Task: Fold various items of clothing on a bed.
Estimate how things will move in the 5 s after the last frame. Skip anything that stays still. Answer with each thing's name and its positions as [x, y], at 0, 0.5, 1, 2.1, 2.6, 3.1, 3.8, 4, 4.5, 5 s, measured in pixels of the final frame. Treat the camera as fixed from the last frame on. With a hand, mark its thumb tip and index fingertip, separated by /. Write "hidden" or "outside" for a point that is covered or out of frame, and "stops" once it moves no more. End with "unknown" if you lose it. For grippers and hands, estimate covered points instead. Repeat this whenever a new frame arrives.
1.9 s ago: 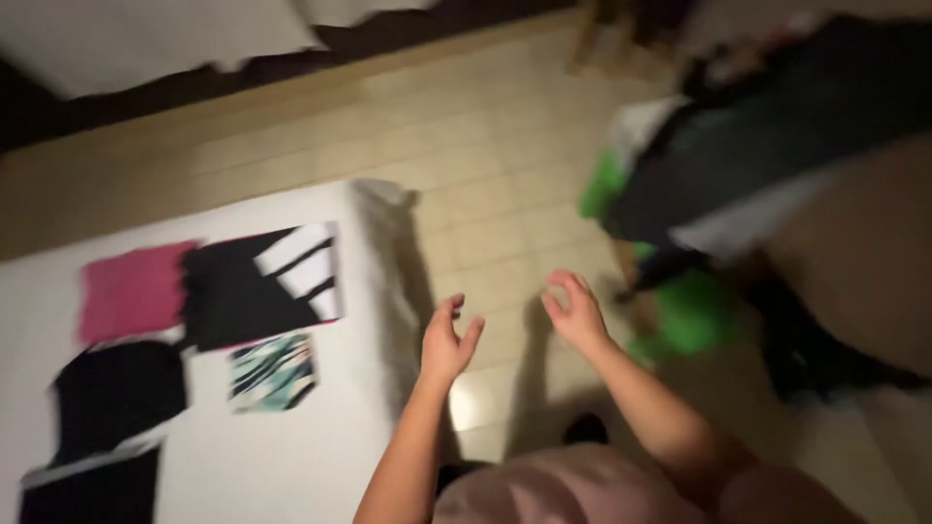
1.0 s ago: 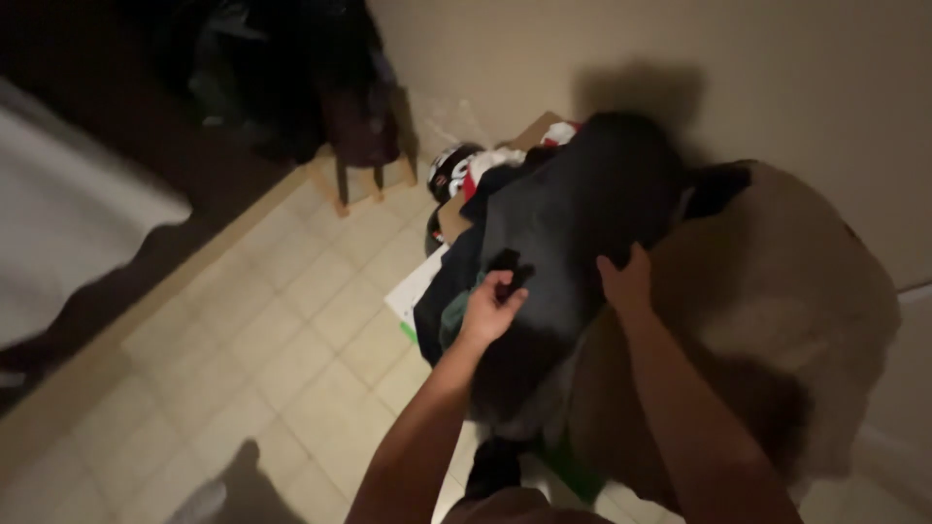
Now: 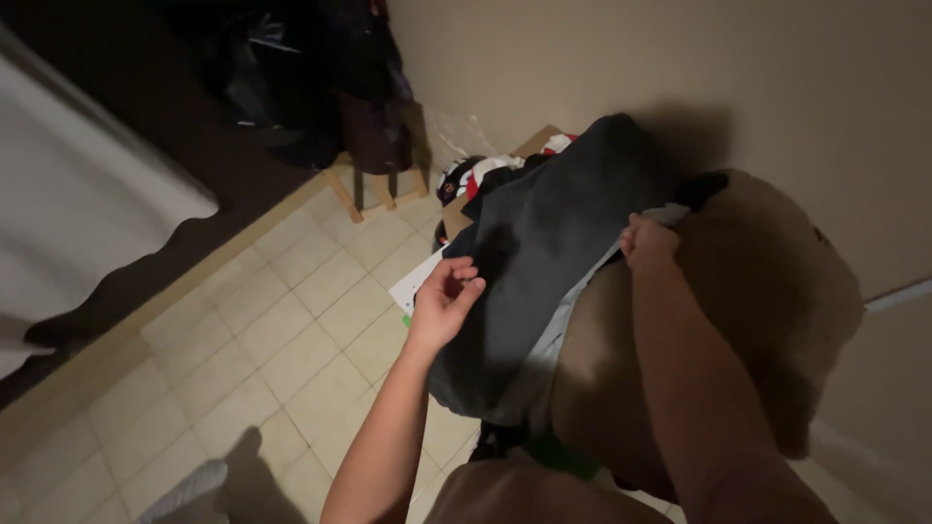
dark gray sweatpants: [542, 247] [542, 247] [577, 239] [381, 422] [318, 424] [285, 463] [296, 475] [329, 479] [281, 476] [232, 417]
left hand: [480, 281]/[470, 262] [487, 285]/[478, 265] [484, 301]/[477, 283] outside/[267, 496] outside outside outside outside outside/[185, 488] outside
right hand: [634, 211]/[633, 216] [647, 197]/[661, 182] [638, 213]/[664, 213] [331, 453]/[304, 435] [367, 299]/[361, 294] [381, 331]/[372, 324] [389, 383]/[366, 339] [413, 355]/[391, 345] [200, 476]/[169, 462] [238, 400]/[190, 377]

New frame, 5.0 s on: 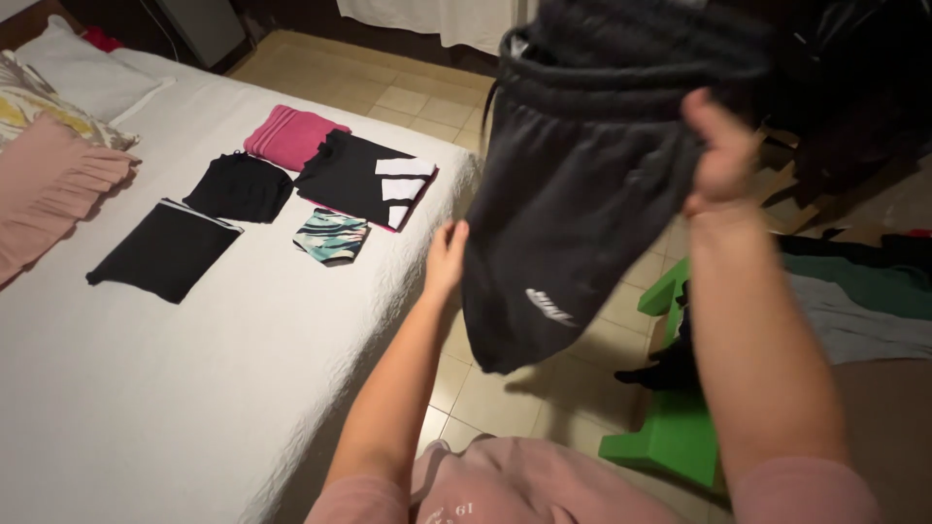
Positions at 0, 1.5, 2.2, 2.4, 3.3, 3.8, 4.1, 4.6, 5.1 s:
dark gray sweatpants: [582, 182] [316, 316] outside outside [226, 470] outside [149, 509] [145, 507] [190, 520]
left hand: [463, 225]/[455, 220] [321, 500]/[302, 502] outside outside outside outside outside outside outside
right hand: [700, 91]/[671, 67] [319, 181]/[310, 157] outside [44, 367]/[31, 372] [234, 480]/[210, 474] outside [72, 489]/[79, 488] [103, 435]/[118, 427] outside

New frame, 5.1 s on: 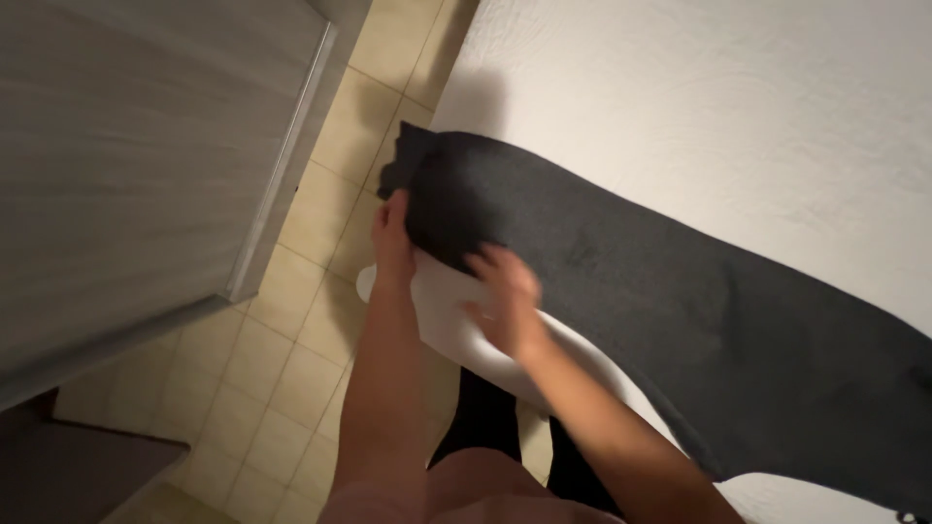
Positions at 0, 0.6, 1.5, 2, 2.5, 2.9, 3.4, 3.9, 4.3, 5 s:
dark gray sweatpants: [670, 320] [702, 330] [829, 372] [913, 427] outside [854, 410] [758, 407] outside outside outside
left hand: [394, 198]/[401, 191] [389, 199]/[386, 199] [636, 347]/[631, 275] [716, 304]/[709, 244] [774, 339]/[814, 292] [726, 384]/[736, 344] [598, 364]/[565, 337] [645, 396]/[629, 361] [878, 466]/[875, 423] outside
right hand: [466, 305]/[476, 258] [662, 414]/[670, 383] [765, 303]/[711, 282] [842, 454]/[912, 470] outside [600, 366]/[605, 325] [695, 291]/[730, 246] [782, 438]/[770, 418] outside outside

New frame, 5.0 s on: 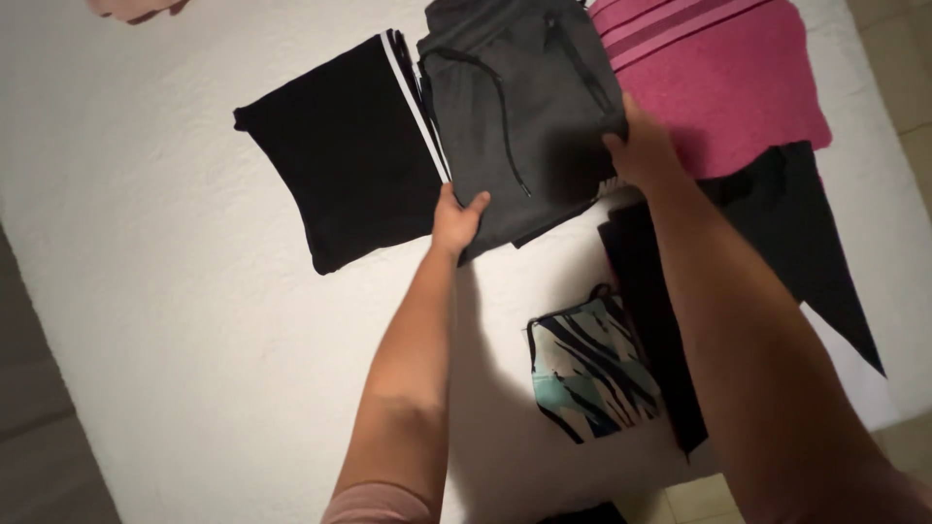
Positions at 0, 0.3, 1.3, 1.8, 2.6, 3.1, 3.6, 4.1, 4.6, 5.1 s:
dark gray sweatpants: [521, 116] [507, 135] outside stops
green shorts with black lining: hidden hidden outside outside hidden hidden outside outside outside [890, 428]
left hand: [484, 195]/[463, 184] [466, 257]/[453, 260] outside outside outside unknown
right hand: [600, 138]/[617, 96] [601, 203]/[624, 158] outside outside unknown

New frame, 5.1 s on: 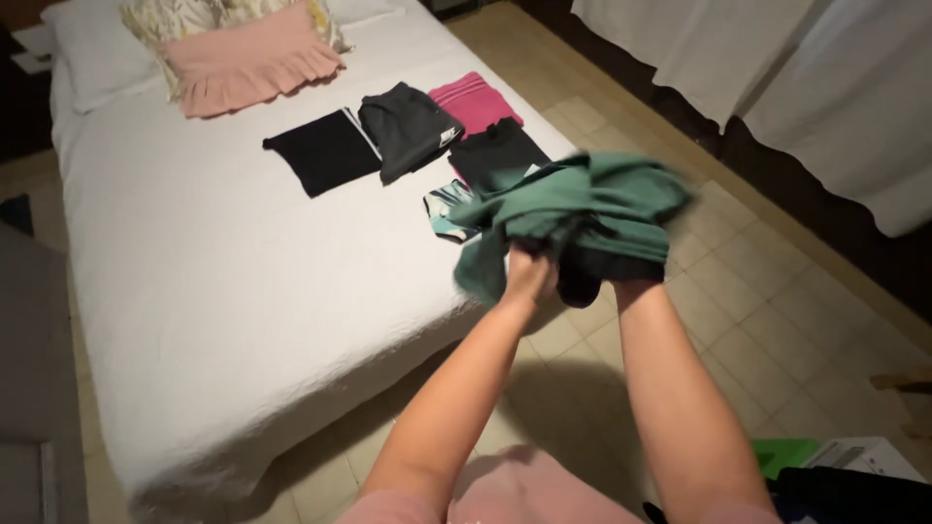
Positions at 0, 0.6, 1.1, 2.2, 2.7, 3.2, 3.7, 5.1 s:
green shorts with black lining: [575, 218] [573, 211] [568, 175] [558, 281] [536, 280] [540, 254] [545, 255] [451, 281]
left hand: [560, 252]/[551, 239] [529, 229]/[516, 202] [572, 182]/[551, 135] [486, 272]/[476, 233] [495, 250]/[481, 246] [403, 174]/[407, 179] [407, 201]/[397, 182] [413, 148]/[426, 136]
right hand: [608, 156]/[604, 133] [687, 233]/[689, 213] [667, 237]/[674, 222] [653, 267]/[642, 274] [680, 213]/[674, 199] [680, 254]/[693, 248] [712, 238]/[738, 222] [515, 314]/[508, 293]

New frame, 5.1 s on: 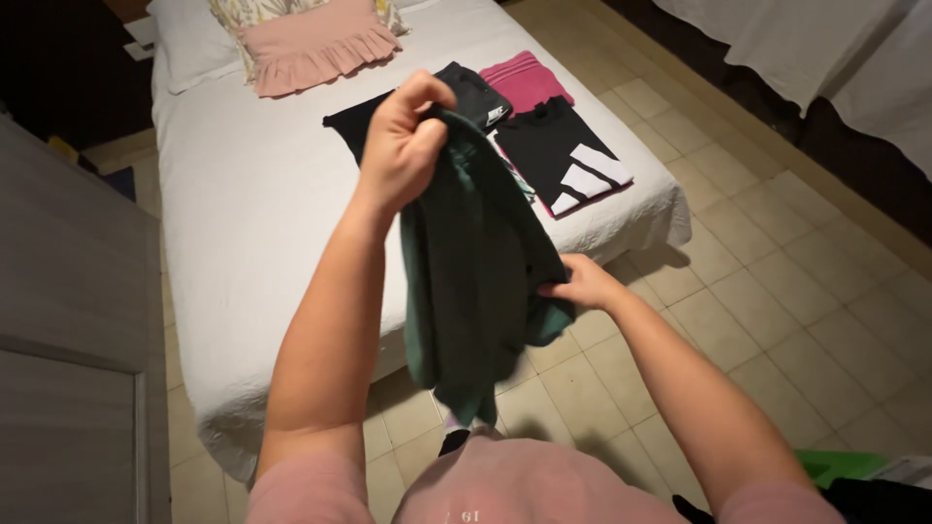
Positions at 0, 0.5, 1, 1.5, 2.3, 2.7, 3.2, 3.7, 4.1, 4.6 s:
green shorts with black lining: [478, 262] [493, 283] [496, 259] [500, 220] [444, 209] [452, 256] [424, 233] [405, 252] [426, 272] [474, 222]
left hand: [436, 125]/[448, 114] [346, 207]/[355, 199] [410, 183]/[423, 184] [463, 233]/[406, 181] [396, 192]/[387, 143] [382, 230]/[389, 232] [345, 227]/[350, 214] [353, 302]/[360, 290] [380, 281]/[344, 285] [448, 199]/[441, 176]
right hand: [541, 297]/[534, 276] [627, 242]/[615, 225] [567, 175]/[555, 169] [530, 180]/[526, 145] [542, 149]/[539, 104] [537, 211]/[530, 205] [486, 209]/[480, 193] [467, 280]/[467, 271] [478, 262]/[497, 249] [530, 238]/[523, 231]

